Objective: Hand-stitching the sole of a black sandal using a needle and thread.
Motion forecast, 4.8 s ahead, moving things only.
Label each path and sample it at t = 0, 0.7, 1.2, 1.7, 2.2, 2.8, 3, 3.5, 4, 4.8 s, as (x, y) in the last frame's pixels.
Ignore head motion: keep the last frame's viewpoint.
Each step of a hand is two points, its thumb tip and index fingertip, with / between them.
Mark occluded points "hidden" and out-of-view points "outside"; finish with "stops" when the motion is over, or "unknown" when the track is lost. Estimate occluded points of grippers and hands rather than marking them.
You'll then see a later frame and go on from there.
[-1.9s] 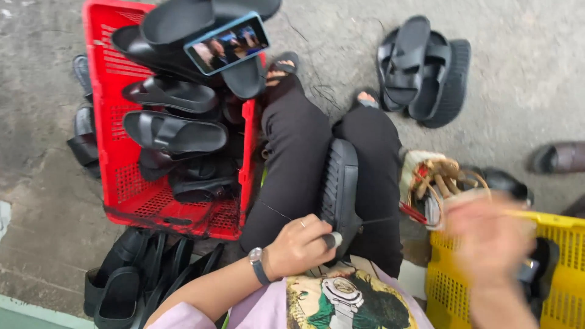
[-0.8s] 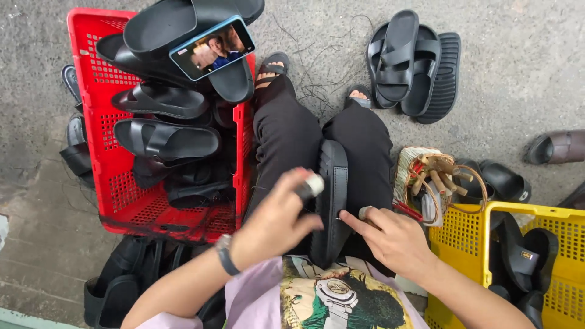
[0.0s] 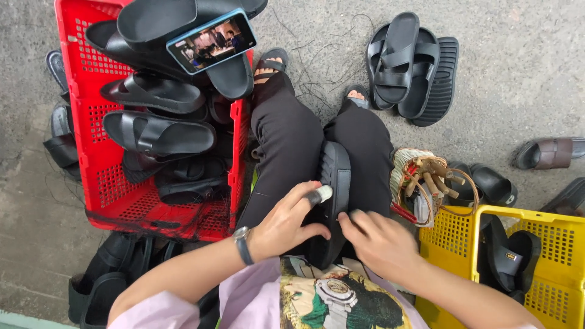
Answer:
black sandal with ridged sole: (333, 203) (337, 196) (330, 195) (331, 196) (332, 189) (328, 197) (332, 195) (334, 198) (333, 204) (330, 202)
stitching awl needle: (347, 219) (352, 215) (349, 218) (350, 217) (343, 215) (354, 234) (347, 228) (371, 218) (355, 235) (351, 214)
black thread: (315, 203) (321, 209) (313, 209) (314, 201) (318, 218) (271, 213) (268, 211) (363, 221) (316, 218) (377, 225)
left hand: (328, 235)/(325, 191) (324, 236)/(319, 210) (294, 220)/(310, 198) (323, 233)/(324, 187) (315, 240)/(329, 222) (327, 235)/(332, 234) (331, 236)/(325, 238) (338, 237)/(329, 235) (311, 224)/(312, 232) (322, 231)/(314, 190)
right hand: (361, 232)/(342, 212) (366, 229)/(349, 211) (366, 228)/(347, 207) (365, 228)/(344, 209) (347, 224)/(345, 208) (371, 244)/(362, 230) (362, 238)/(354, 225) (380, 230)/(377, 223) (363, 251)/(352, 232) (365, 222)/(341, 206)

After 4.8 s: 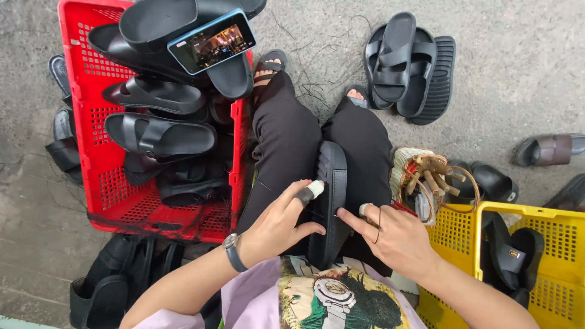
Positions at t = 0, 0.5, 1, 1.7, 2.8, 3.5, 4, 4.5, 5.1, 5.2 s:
stitching awl needle: (351, 215) (342, 215) (345, 213) (352, 221) (371, 222) (348, 219) (348, 212) (347, 212) (347, 216) (349, 218)
black thread: (378, 227) (366, 226) (376, 225) (388, 224) (358, 223) (294, 187) (312, 201) (316, 203) (310, 216) (320, 219)
left hand: (322, 232)/(314, 191) (324, 236)/(306, 233) (323, 226)/(318, 205) (337, 230)/(316, 234) (317, 236)/(307, 239) (257, 156)/(255, 137) (329, 230)/(324, 184) (329, 233)/(323, 181) (314, 237)/(301, 234) (314, 250)/(327, 234)
right hand: (365, 223)/(341, 207) (348, 226)/(345, 210) (360, 226)/(343, 207) (365, 229)/(359, 218) (363, 253)/(365, 211) (365, 229)/(345, 210) (365, 226)/(346, 204) (360, 226)/(343, 209) (355, 228)/(348, 205) (355, 227)/(348, 207)

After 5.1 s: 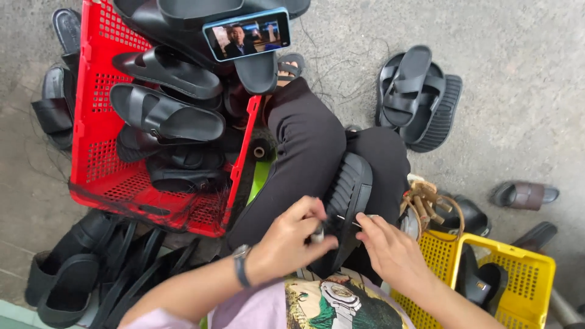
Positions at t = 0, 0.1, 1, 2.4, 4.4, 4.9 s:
black thread: (329, 219) (341, 224) (391, 218) (334, 206) hidden hidden
left hand: (331, 241)/(318, 236) (333, 254)/(346, 240) (345, 238)/(334, 242) (340, 227)/(345, 192) unknown
right hand: (364, 238)/(363, 214) (363, 237)/(363, 216) (490, 216)/(484, 220) (362, 225)/(358, 211) unknown

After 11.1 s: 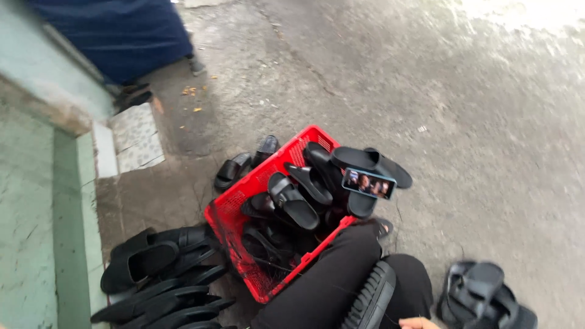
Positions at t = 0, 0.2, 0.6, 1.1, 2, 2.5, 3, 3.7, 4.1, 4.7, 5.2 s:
black sandal with ridged sole: (370, 300) (370, 300) (429, 317) (407, 312) (408, 303) (414, 297) (406, 304) (408, 298) (407, 298) (406, 304) (401, 310)
stitching awl needle: hidden hidden outside (429, 316) (422, 311) outside (448, 326) (422, 318) (432, 319) outside outside
black thread: hidden hidden (419, 290) (403, 287) (404, 284) (374, 266) (446, 311) (452, 308) (419, 318) (432, 320) (406, 278)

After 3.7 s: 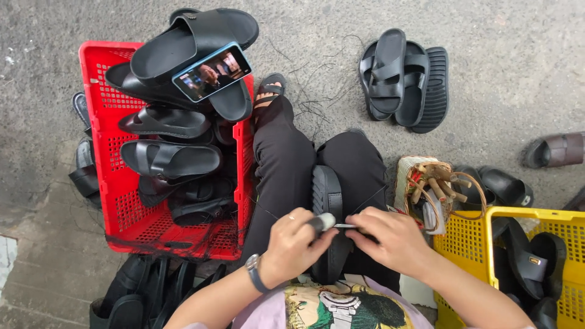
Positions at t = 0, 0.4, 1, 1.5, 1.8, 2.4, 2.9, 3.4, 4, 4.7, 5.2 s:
stitching awl needle: (349, 226) (360, 209) (375, 224) (364, 240) (363, 237) (351, 213) (339, 212) (345, 210) (348, 213) (338, 209) (338, 206)
black thread: (367, 199) (347, 227) (356, 228) (312, 208) (322, 187) (310, 206) (313, 208) (318, 209) (309, 210) (311, 209) (316, 205)
left hand: (332, 229)/(324, 226) (333, 228)/(332, 224) (329, 236)/(323, 238) (313, 217)/(318, 215) (297, 134)/(313, 151) (323, 230)/(312, 202) (325, 229)/(316, 202) (321, 225)/(316, 203) (297, 222)/(305, 200) (324, 228)/(308, 211) (319, 220)/(314, 204)
right hand: (354, 237)/(352, 220) (353, 221)/(350, 231) (384, 222)/(375, 217) (366, 248)/(355, 240) (355, 237)/(346, 228) (368, 221)/(340, 204) (348, 223)/(342, 211) (353, 221)/(345, 206) (370, 221)/(347, 203) (346, 220)/(342, 207) (348, 219)/(344, 202)

